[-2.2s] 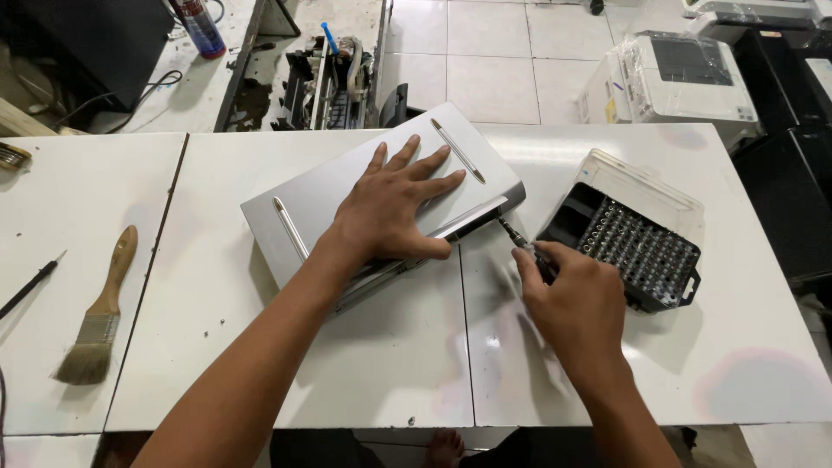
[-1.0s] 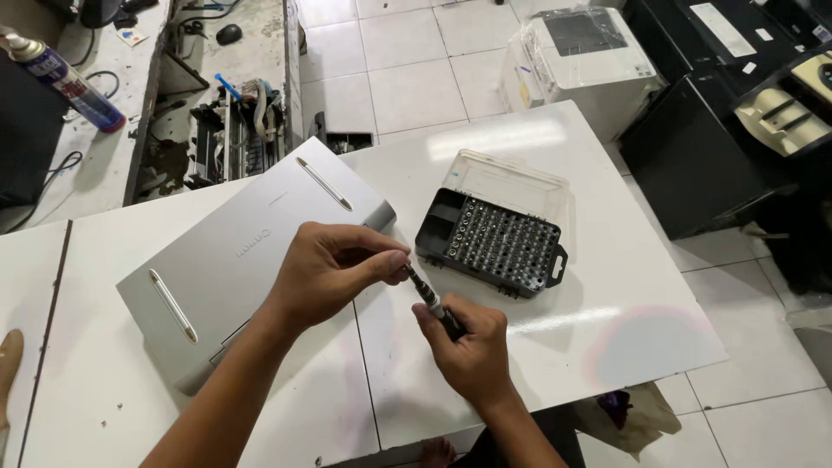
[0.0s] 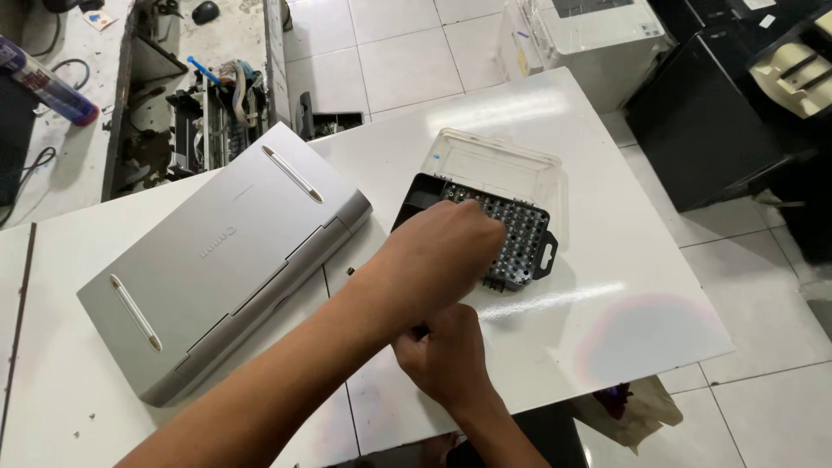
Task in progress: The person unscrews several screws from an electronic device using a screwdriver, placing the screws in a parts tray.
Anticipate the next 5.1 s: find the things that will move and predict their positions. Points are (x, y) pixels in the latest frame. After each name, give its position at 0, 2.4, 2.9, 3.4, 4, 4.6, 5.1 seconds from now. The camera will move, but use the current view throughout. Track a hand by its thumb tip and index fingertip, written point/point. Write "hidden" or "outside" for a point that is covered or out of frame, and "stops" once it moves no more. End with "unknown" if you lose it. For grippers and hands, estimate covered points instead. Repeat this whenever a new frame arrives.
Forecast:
black and silver screwdriver: (416, 330) (355, 313) (355, 310) (334, 302) (371, 314) (413, 298) (416, 320)
black screwdriver bit case with clear lid: (512, 237) (456, 249) (432, 219) (469, 273) (473, 272) (470, 253) (456, 248)
right hand: (416, 332)/(437, 342) (367, 322)/(386, 327) (393, 318)/(395, 303) (391, 335)/(404, 343) (370, 321)/(392, 330) (398, 305)/(406, 325) (391, 319)/(412, 341)

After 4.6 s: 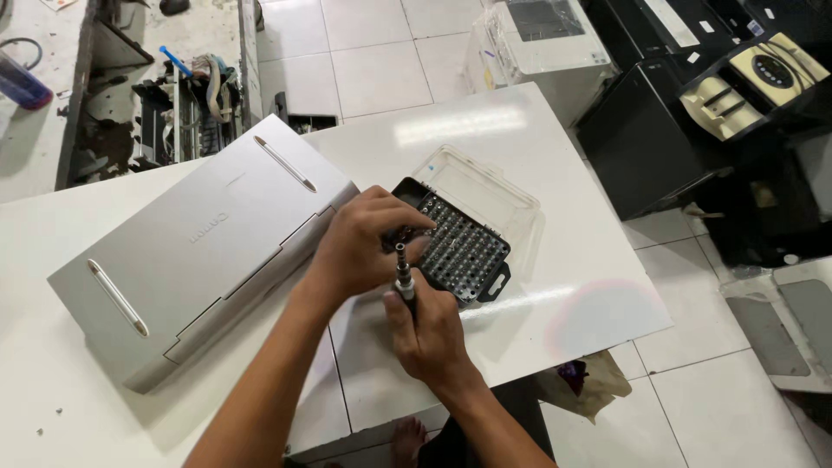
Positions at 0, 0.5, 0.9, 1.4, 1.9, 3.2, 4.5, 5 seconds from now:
black and silver screwdriver: (406, 283) (409, 303) (501, 146) (502, 144) (495, 169) (489, 170) (481, 174) (479, 173)
black screwdriver bit case with clear lid: (455, 244) (444, 239) (434, 223) (434, 222) (424, 224) (419, 218) stops
left hand: (430, 243)/(433, 226) (422, 233)/(419, 233) (435, 253)/(421, 213) (437, 260)/(424, 215) (424, 253)/(418, 216) (427, 244)/(427, 229) (447, 263)/(442, 253) (448, 265)/(444, 262)
right hand: (393, 289)/(397, 310) (387, 301)/(405, 323) (478, 147)/(470, 176) (481, 152)/(471, 178) (457, 190)/(447, 186) (462, 191)/(452, 191) (456, 195)/(449, 193) (456, 195)/(449, 194)

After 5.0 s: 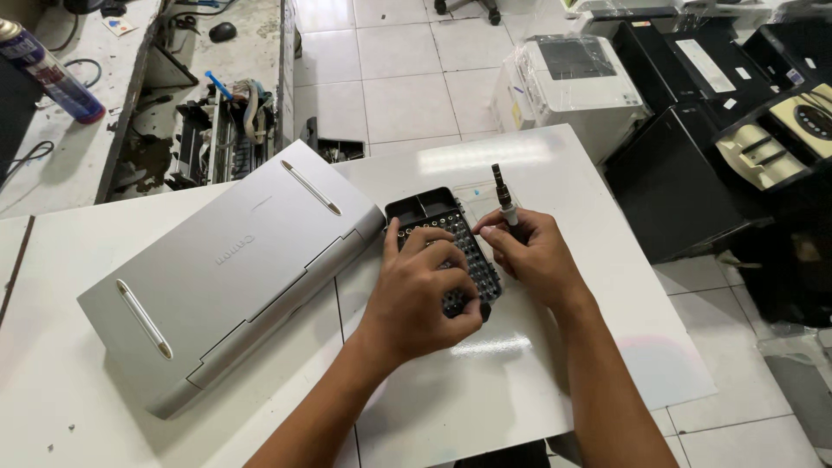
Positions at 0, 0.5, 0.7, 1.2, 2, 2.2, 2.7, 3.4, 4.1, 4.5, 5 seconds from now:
black and silver screwdriver: (510, 212) (510, 213) (509, 213) (474, 251) (469, 246) (467, 247) (474, 246) (476, 250) (487, 249) (463, 308) (395, 354)
small metal screwdriver bit: hidden hidden hidden (404, 229) (417, 226) (419, 228) (438, 228) (440, 235) (445, 235) (437, 271) (342, 324)
left hand: (475, 305)/(471, 301) (470, 299)/(467, 294) (473, 281)/(472, 282) (394, 214)/(399, 218) (406, 217)/(410, 217) (407, 219)/(411, 220) (438, 239)/(428, 206) (440, 250)/(440, 230) (438, 246)/(438, 231) (353, 290)/(331, 217) (269, 308)/(276, 307)
right hand: (485, 232)/(478, 230) (484, 231)/(480, 229) (486, 230)/(480, 230) (471, 246)/(466, 246) (470, 246)/(466, 239) (468, 246)/(464, 237) (481, 243)/(466, 241) (469, 253)/(470, 239) (475, 251)/(489, 243) (461, 314)/(465, 310) (386, 362)/(399, 356)

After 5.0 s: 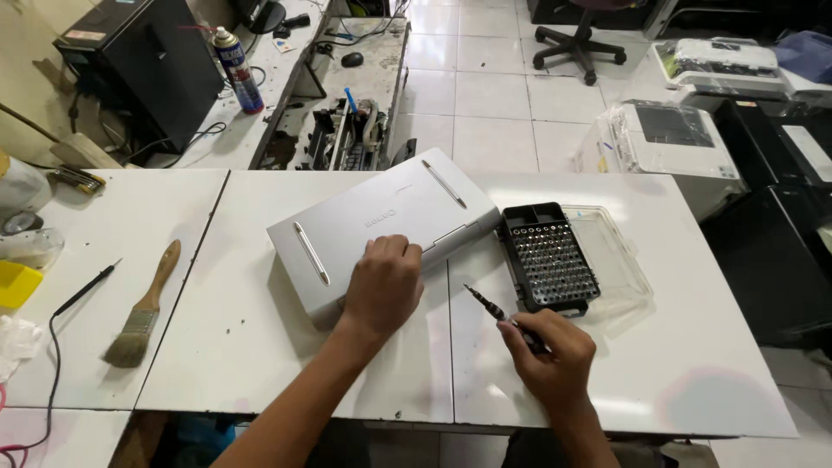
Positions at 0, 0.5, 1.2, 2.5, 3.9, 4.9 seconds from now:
black and silver screwdriver: (507, 320) (501, 326) (503, 318) (498, 308) (491, 271) (490, 269)
small metal screwdriver bit: (468, 289) (458, 294) (463, 282) (473, 269) (473, 248) (471, 245)
left hand: (399, 272)/(406, 271) (414, 277)/(425, 238) (421, 271)/(428, 238) (435, 253)/(443, 238) (453, 255)/(464, 203) (451, 256)/(464, 203)
right hand: (500, 324)/(509, 323) (494, 326)/(501, 326) (496, 316)/(505, 324) (498, 320)/(500, 306) (494, 279)/(489, 265) (498, 266)/(493, 277)

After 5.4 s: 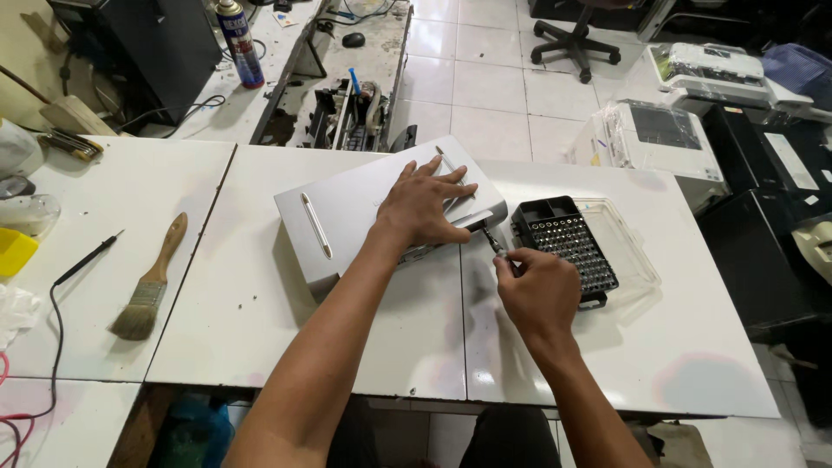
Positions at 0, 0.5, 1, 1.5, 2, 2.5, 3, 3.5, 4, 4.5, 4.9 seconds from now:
left hand: (464, 237)/(478, 187) (466, 238)/(478, 182) (467, 231)/(480, 185) (475, 231)/(478, 181) (473, 230)/(478, 180) (474, 231)/(479, 181) (474, 231)/(478, 180) (477, 229)/(476, 180) stops
right hand: (499, 262)/(505, 258) (517, 255)/(509, 271) (512, 256)/(514, 252) (505, 260)/(505, 250) (508, 264)/(521, 243) (507, 260)/(514, 246) (507, 246)/(511, 242) (509, 244)/(509, 244) (512, 241)/(513, 242) (501, 245)/(503, 252) (501, 253)/(509, 240)

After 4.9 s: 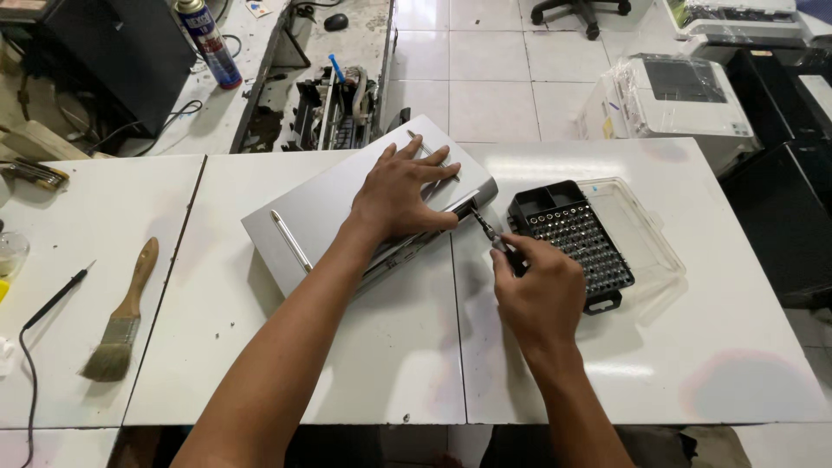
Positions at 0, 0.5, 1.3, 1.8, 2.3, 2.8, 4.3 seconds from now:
black and silver screwdriver: (498, 242) (519, 304) (518, 306) (512, 297) (521, 322) (513, 323) (475, 280)
small metal screwdriver bit: (474, 212) (500, 253) (500, 254) (499, 211) hidden hidden hidden
left hand: (469, 223)/(459, 167) (451, 219)/(459, 169) (485, 223)/(485, 213) (497, 203)/(498, 206) (599, 270)/(583, 271) (623, 281)/(619, 285) (574, 291)/(583, 298)
right hand: (495, 252)/(503, 236) (526, 318)/(511, 314) (524, 318)/(508, 310) (515, 310)/(505, 308) (508, 310)/(508, 332) (501, 312)/(512, 340) (499, 333)/(499, 341)

